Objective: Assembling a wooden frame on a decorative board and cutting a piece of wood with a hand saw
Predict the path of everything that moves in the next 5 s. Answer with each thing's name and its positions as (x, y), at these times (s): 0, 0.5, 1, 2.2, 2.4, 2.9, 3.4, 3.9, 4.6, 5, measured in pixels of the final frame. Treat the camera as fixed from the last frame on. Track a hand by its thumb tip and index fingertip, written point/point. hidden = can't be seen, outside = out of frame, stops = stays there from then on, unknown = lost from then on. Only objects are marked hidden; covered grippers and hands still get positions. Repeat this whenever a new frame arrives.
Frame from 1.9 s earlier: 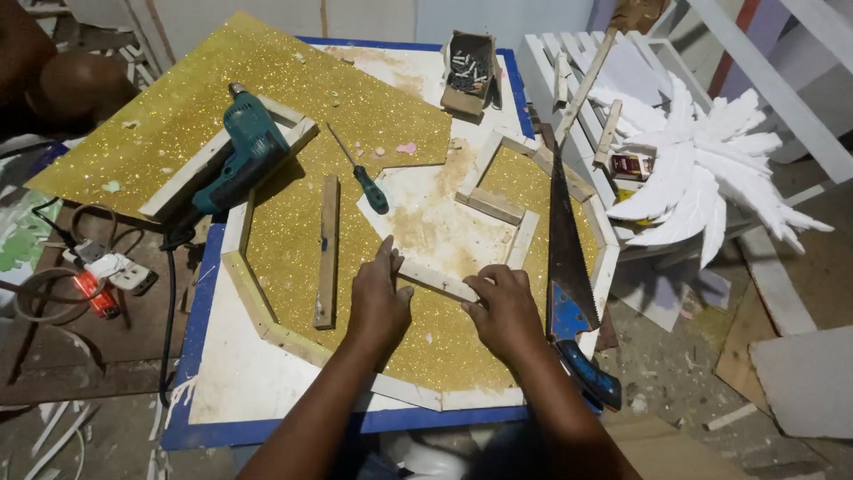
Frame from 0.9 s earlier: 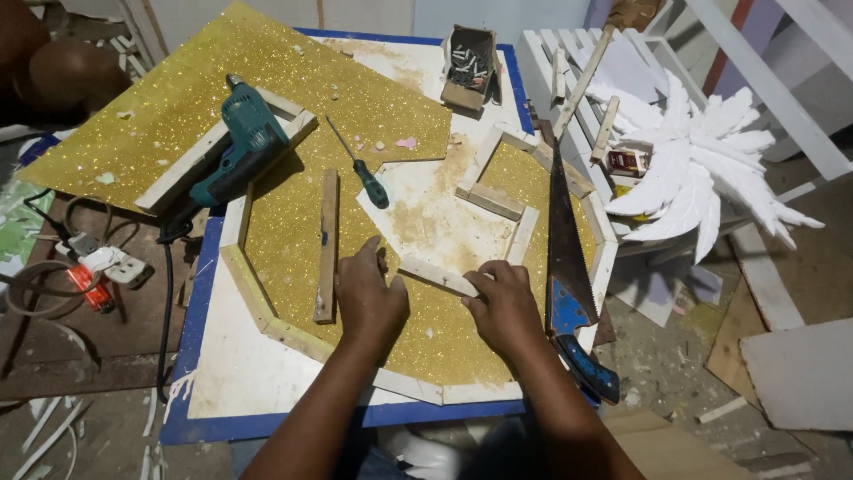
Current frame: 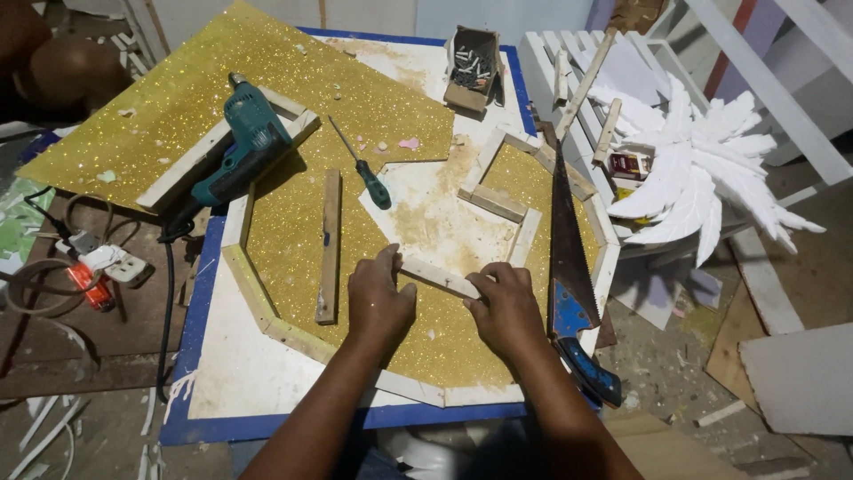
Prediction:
long wooden strip: (329, 247) (329, 247) (329, 247) (390, 240) (414, 239) (332, 212) (363, 199) (347, 194) (352, 206) (354, 206)
left hand: (412, 290)/(395, 250) (415, 295)/(392, 246) (401, 291)/(396, 251) (386, 294)/(394, 259) (391, 295)/(396, 259) (326, 217)/(345, 203) (370, 204)/(374, 198) (383, 264)/(410, 229) (411, 280)/(408, 266) (412, 278)/(404, 267)

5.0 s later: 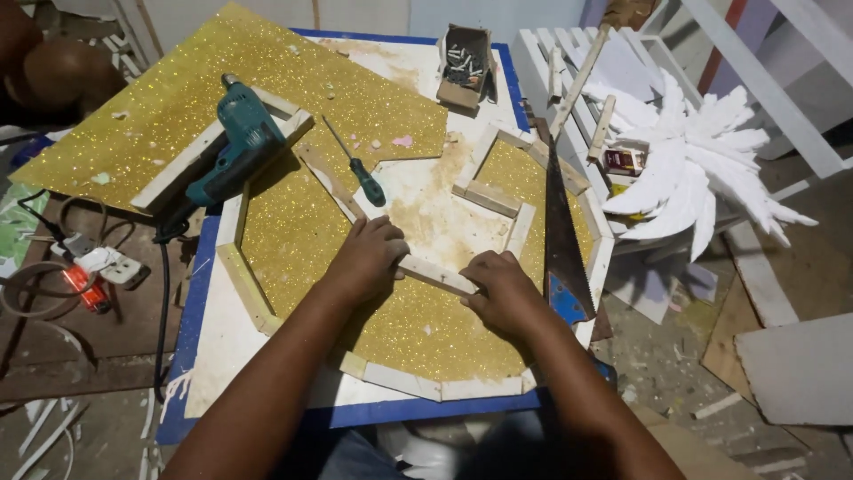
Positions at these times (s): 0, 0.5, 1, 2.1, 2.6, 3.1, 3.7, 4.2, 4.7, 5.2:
left hand: (407, 274)/(399, 264) (409, 275)/(400, 261) (408, 276)/(399, 265) (420, 283)/(415, 266) (420, 283)/(414, 266) (421, 280)/(414, 270) (420, 280)/(415, 267) (386, 260)/(389, 233) (391, 264)/(391, 240) (386, 267)/(392, 243)

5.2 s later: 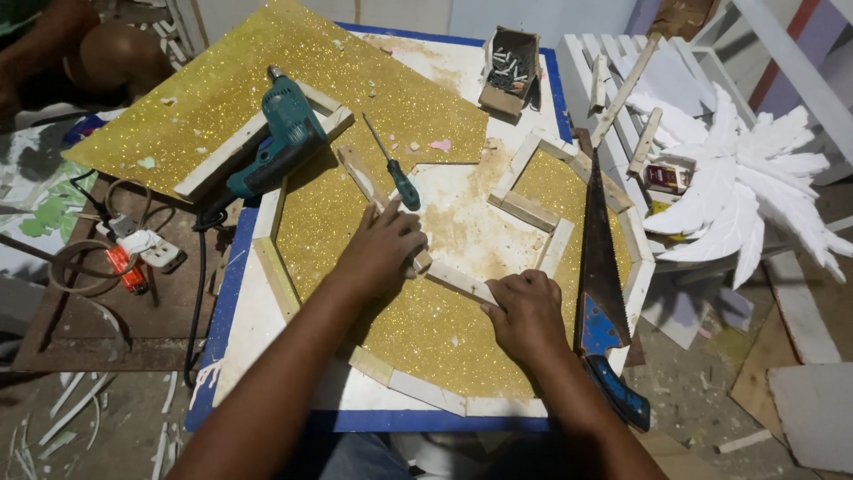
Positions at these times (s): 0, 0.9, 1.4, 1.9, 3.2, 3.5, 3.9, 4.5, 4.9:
long wooden strip: (381, 208) (380, 207) (381, 205) (381, 207) (380, 206) (384, 203) (393, 199) (396, 194) (391, 199)
left hand: (417, 271)/(425, 248) (412, 263)/(424, 255) (410, 252)/(417, 249) (409, 247)/(416, 250) (414, 249)/(415, 248) (407, 241)/(429, 234) (427, 258)/(384, 184) (415, 206)/(364, 170) (411, 203)/(364, 183)
right hand: (485, 306)/(490, 288) (486, 305)/(490, 288) (487, 306)/(491, 287) (486, 305)/(491, 288) (485, 304)/(489, 288) (496, 310)/(489, 289) (482, 312)/(495, 306) (487, 301)/(491, 288) (484, 307)/(492, 297)

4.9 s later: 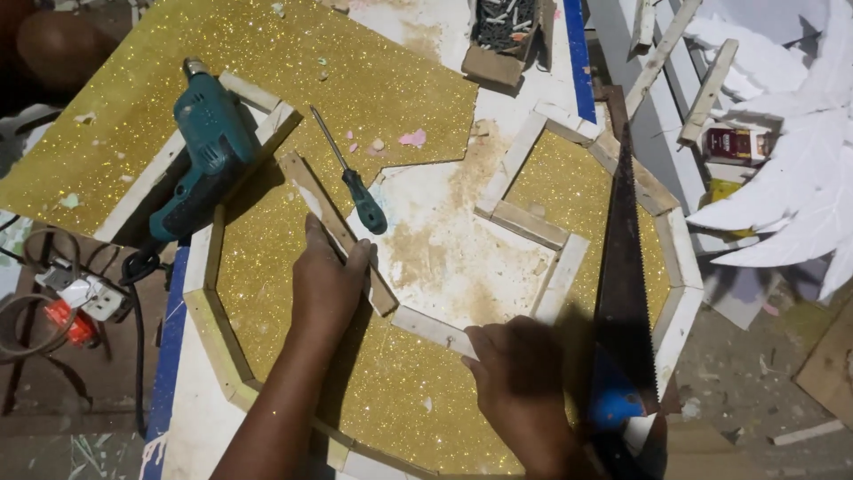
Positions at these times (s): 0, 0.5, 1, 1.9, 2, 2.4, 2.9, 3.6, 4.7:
left hand: (363, 243)/(308, 214) (367, 245)/(310, 215) (368, 248)/(315, 217) (370, 254)/(324, 220) (371, 253)/(332, 222) (371, 254)/(338, 224) (369, 253)/(340, 226) (368, 252)/(319, 221) (371, 255)/(325, 218)
right hand: (466, 361)/(476, 349) (466, 362)/(474, 346) (468, 360)/(488, 364) (468, 359)/(473, 341) (469, 358)/(482, 357) (469, 359)/(481, 356) (468, 359)/(478, 351) (467, 357)/(475, 343) (467, 359)/(474, 341)

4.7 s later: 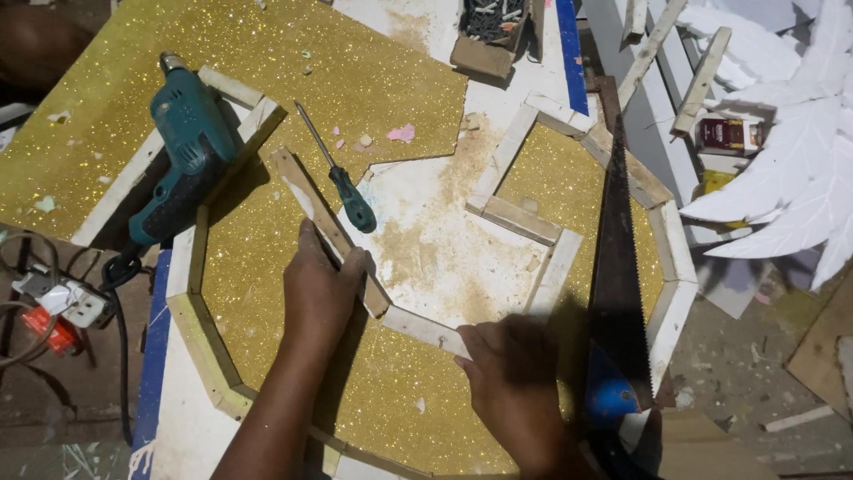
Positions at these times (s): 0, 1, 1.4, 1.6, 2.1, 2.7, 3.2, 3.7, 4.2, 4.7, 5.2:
long wooden strip: (331, 233) (302, 245) (301, 254) (307, 259) (315, 242) (317, 234) (317, 234) (309, 240) (3, 351) (43, 313) (55, 253)
left hand: (358, 255)/(310, 218) (300, 258)/(317, 247) (302, 283)/(320, 257) (300, 285)/(317, 245) (316, 257)/(298, 234) (368, 314)/(311, 231) (374, 308)/(322, 228) (352, 276)/(279, 216) (89, 368)/(95, 364) (94, 376)/(92, 365) (59, 295)/(48, 285)

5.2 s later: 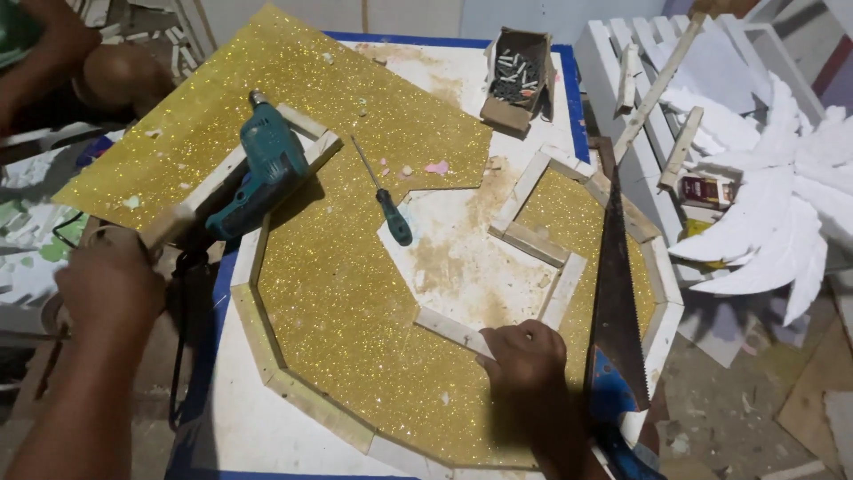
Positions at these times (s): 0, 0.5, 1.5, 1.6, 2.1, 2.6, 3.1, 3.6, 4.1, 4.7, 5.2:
long wooden strip: (149, 237) (116, 294) (171, 336) (171, 335) (176, 345) stops
left hand: (144, 274)/(136, 264) (133, 321)/(101, 322) (181, 364)/(162, 374) (186, 361)/(167, 382) (402, 342)/(410, 299) (431, 330)/(425, 336) (442, 339)/(425, 333) (461, 348)/(455, 315) (496, 366)/(492, 340) (493, 363)/(488, 346) (493, 365)/(487, 347)
right hand: (481, 351)/(484, 337) (483, 354)/(481, 340) (483, 363)/(485, 342) (482, 357)/(482, 344) (492, 359)/(482, 350) (505, 375)/(504, 321) (498, 368)/(498, 335) (496, 368)/(495, 341) (508, 372)/(503, 313) stops

